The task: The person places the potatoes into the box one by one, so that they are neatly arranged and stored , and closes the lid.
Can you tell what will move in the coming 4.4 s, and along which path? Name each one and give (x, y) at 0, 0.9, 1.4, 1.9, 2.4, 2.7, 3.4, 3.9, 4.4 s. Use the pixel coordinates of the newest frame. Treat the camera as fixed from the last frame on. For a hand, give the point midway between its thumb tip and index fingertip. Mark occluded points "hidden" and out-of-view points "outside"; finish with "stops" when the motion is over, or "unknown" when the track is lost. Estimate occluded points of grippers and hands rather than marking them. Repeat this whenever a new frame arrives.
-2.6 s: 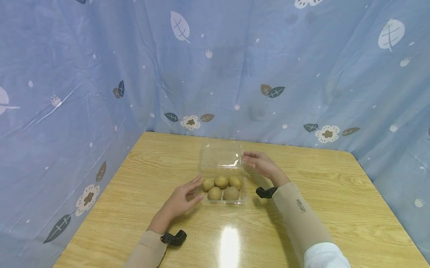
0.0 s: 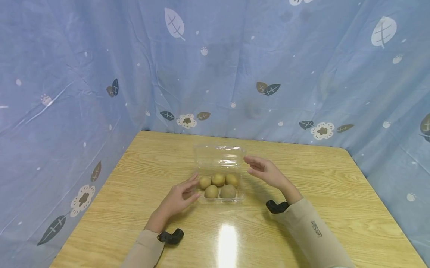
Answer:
clear plastic clamshell box lid: (219, 158) (220, 168) (220, 171) (220, 177) (219, 181) stops
left hand: (200, 189) (200, 188) (198, 187) (193, 184) (193, 180) (195, 180) (196, 184) stops
right hand: (247, 164) (249, 172) (248, 175) (248, 178) (247, 180) (247, 182) (245, 184) stops

